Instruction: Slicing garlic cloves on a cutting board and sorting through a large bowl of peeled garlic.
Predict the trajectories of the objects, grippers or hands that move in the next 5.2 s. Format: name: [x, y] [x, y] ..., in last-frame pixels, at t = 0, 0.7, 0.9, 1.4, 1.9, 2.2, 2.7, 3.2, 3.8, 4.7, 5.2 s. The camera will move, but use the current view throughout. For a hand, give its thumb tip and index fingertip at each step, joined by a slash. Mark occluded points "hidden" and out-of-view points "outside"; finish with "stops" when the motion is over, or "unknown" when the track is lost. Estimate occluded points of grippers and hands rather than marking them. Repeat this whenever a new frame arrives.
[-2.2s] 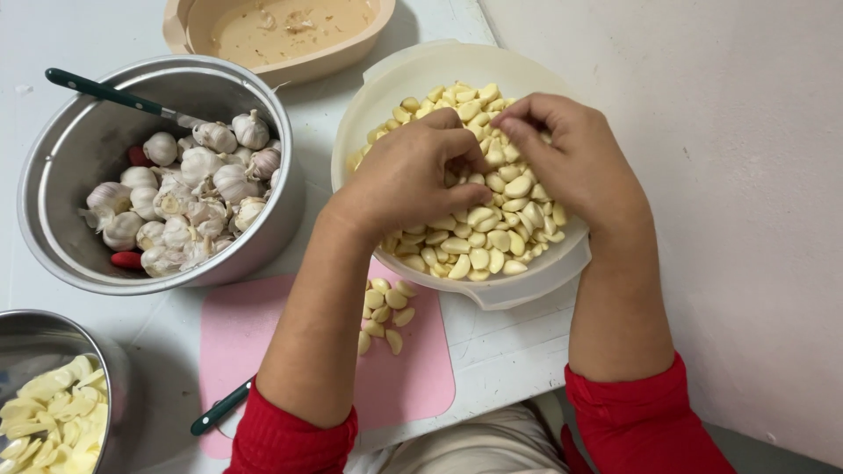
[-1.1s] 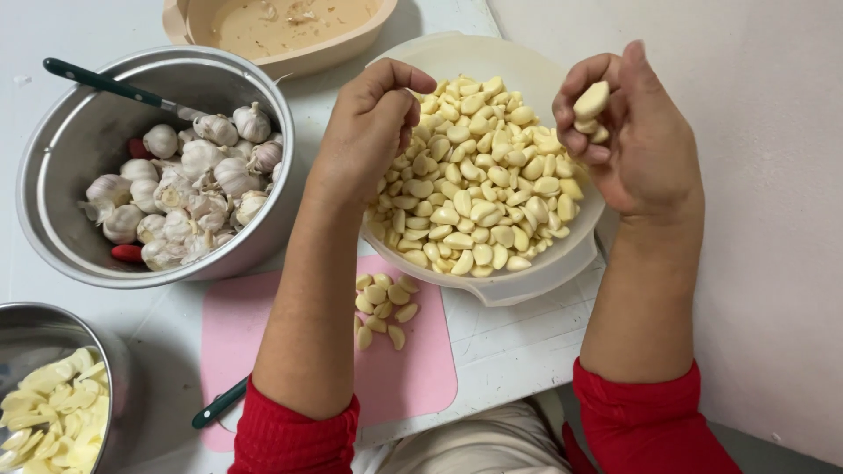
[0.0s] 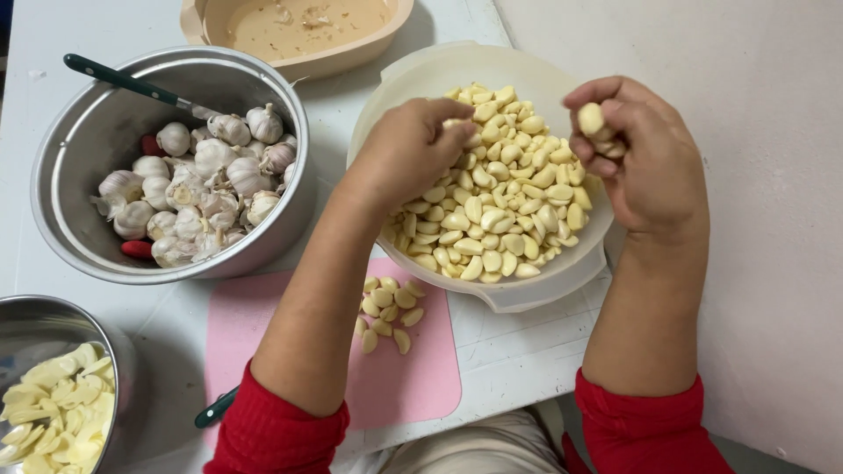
handful of peeled garlic cloves: [598, 129] [527, 173] [525, 174] [616, 112] [600, 119] [616, 112] [507, 212] [543, 178] [581, 200] [438, 332] [394, 327]
handful of peeled garlic cloves: hidden [394, 90] [393, 103] hidden hidden hidden hidden hidden hidden [321, 252] hidden
left hand: [466, 126]/[473, 116] [395, 63]/[400, 62] [396, 52]/[404, 77] [445, 102]/[457, 100] [474, 145]/[488, 142] [475, 150]/[486, 141] [467, 125]/[478, 114] [439, 115]/[459, 102] [429, 111]/[454, 96] [337, 220]/[341, 209] [387, 313]/[387, 273]
right hand: [607, 110]/[574, 107] [506, 178]/[488, 156] [500, 182]/[489, 163] [634, 75]/[613, 76] [596, 85]/[600, 75] [582, 92]/[590, 82] [474, 240]/[458, 230] [506, 195]/[497, 182] [544, 220]/[532, 198] [395, 341]/[394, 328] [379, 331]/[378, 302]

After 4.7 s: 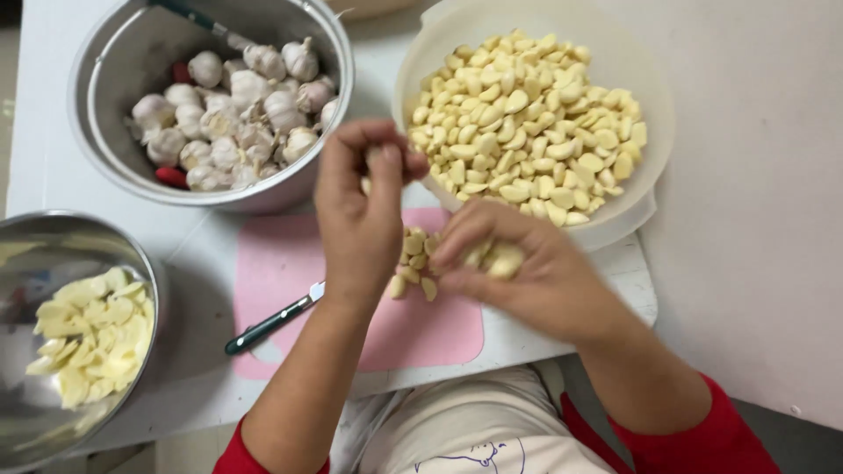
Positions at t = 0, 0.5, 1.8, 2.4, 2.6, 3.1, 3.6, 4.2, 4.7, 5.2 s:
handful of peeled garlic cloves: [495, 259] [431, 264] hidden hidden hidden [430, 269] stops
handful of peeled garlic cloves: [371, 179] hidden hidden hidden hidden hidden hidden hidden [398, 267] [398, 267]
single peeled garlic clove: hidden hidden hidden [506, 166] [513, 179] [407, 217] hidden hidden hidden hidden
left hand: [392, 147]/[396, 136] [418, 258]/[421, 218] [448, 263]/[446, 222] [444, 209]/[441, 160] [484, 210]/[484, 160] [411, 266]/[425, 238] [402, 238]/[412, 215] [481, 195]/[449, 117] [435, 135]/[374, 92] [414, 126]/[407, 82]
right hand: [444, 270]/[446, 257] [417, 269]/[413, 243] [518, 290]/[511, 257] [519, 177]/[506, 161] [534, 176]/[511, 150] [451, 135]/[442, 126] [535, 115]/[525, 110] [555, 97]/[552, 76] [654, 73]/[663, 34] [693, 130]/[699, 115]

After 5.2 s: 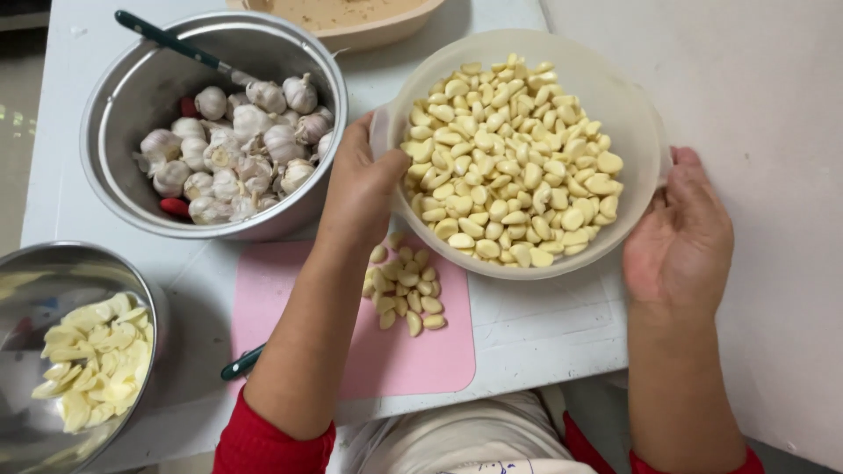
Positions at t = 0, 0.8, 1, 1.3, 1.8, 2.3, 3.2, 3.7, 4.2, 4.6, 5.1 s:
translucent plastic bowl of peeled garlic: [522, 154] [572, 97] [515, 145] [560, 97] [535, 154] [540, 135] stops
handful of peeled garlic cloves: hidden hidden hidden hidden hidden hidden hidden [587, 166] [623, 121] [588, 90] [598, 107]
left hand: [403, 156]/[398, 113] [370, 107]/[381, 106] [372, 116]/[381, 121] [380, 111]/[385, 108] [409, 124]/[414, 138] [463, 118]/[468, 77] [477, 111]/[486, 98] [481, 112]/[492, 100] [509, 201]/[510, 212] [499, 224]/[505, 225] [500, 236]/[506, 235]
right hand: [674, 161]/[682, 145] [757, 119]/[696, 64] [677, 119]/[613, 97] [732, 107]/[665, 67] [681, 133]/[623, 118] [639, 190]/[671, 141] [588, 185]/[572, 166] [592, 156]/[580, 145] [642, 111]/[602, 105] [564, 93]/[556, 70] [574, 109]/[571, 86]

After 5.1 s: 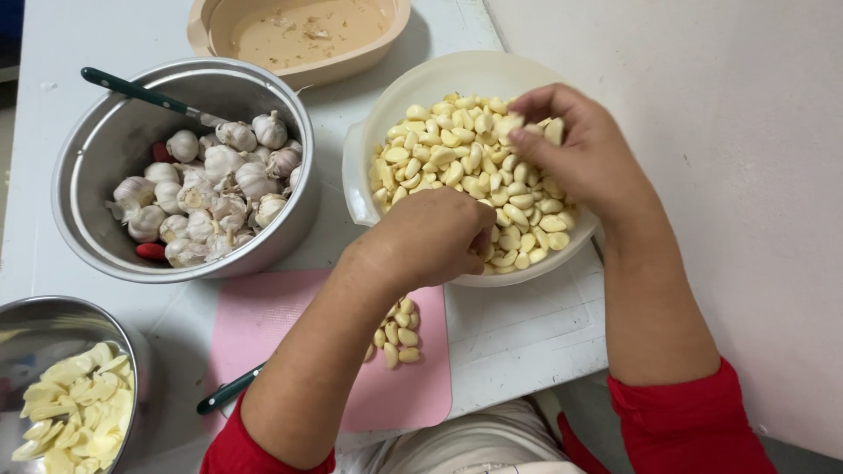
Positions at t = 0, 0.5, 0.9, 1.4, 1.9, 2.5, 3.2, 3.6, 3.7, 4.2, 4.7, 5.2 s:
handful of peeled garlic cloves: [540, 130] [580, 123] [584, 112] [550, 199] [571, 151] [524, 132] [576, 155] [580, 124] [584, 111] [604, 118] [582, 149] [558, 181]
left hand: [465, 259]/[470, 257] [432, 137]/[455, 135] [459, 214]/[466, 209] [389, 98]/[409, 87] [404, 122]/[412, 111] [386, 104]/[410, 103] [471, 137]/[476, 128] [490, 147]/[491, 141] [520, 193]/[526, 180] [493, 142]/[482, 141] [452, 106]/[457, 75] [418, 79]/[430, 60]
right hand: [518, 134]/[513, 113] [590, 77]/[589, 86] [560, 95]/[583, 87] [508, 227]/[510, 201] [531, 161]/[535, 134] [486, 139]/[488, 123] [535, 171]/[530, 154] [548, 123]/[543, 122] [575, 100]/[562, 94] [550, 121]/[560, 119] [509, 185]/[512, 170] [490, 160]/[490, 143]

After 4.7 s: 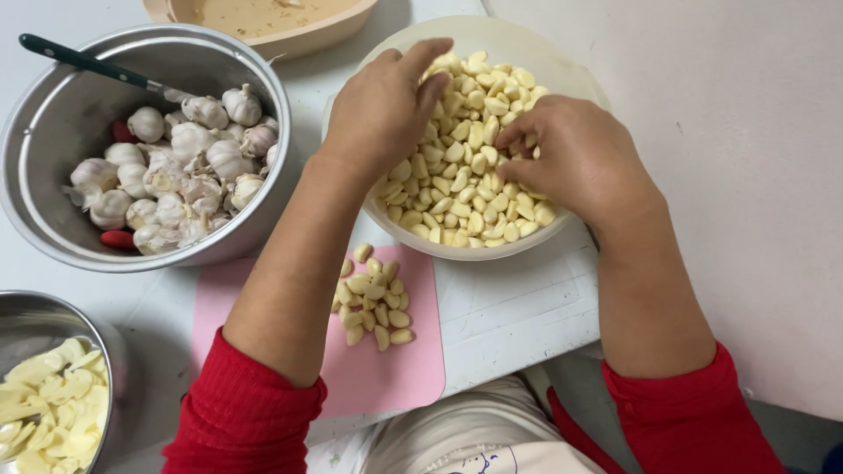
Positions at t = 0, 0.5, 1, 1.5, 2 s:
handful of peeled garlic cloves: [577, 120] [553, 155] [527, 192] [394, 291] [374, 289]
few peeled garlic cloves: hidden hidden [358, 259] [349, 271] [341, 282]
left hand: [439, 77]/[442, 44] [401, 46]/[414, 25] [321, 189]/[328, 163] [375, 259]/[364, 222] [276, 320]/[273, 276]
right hand: [499, 162]/[502, 145] [479, 135]/[479, 117] [484, 193]/[473, 195] [393, 274]/[373, 254] [403, 279]/[377, 242]

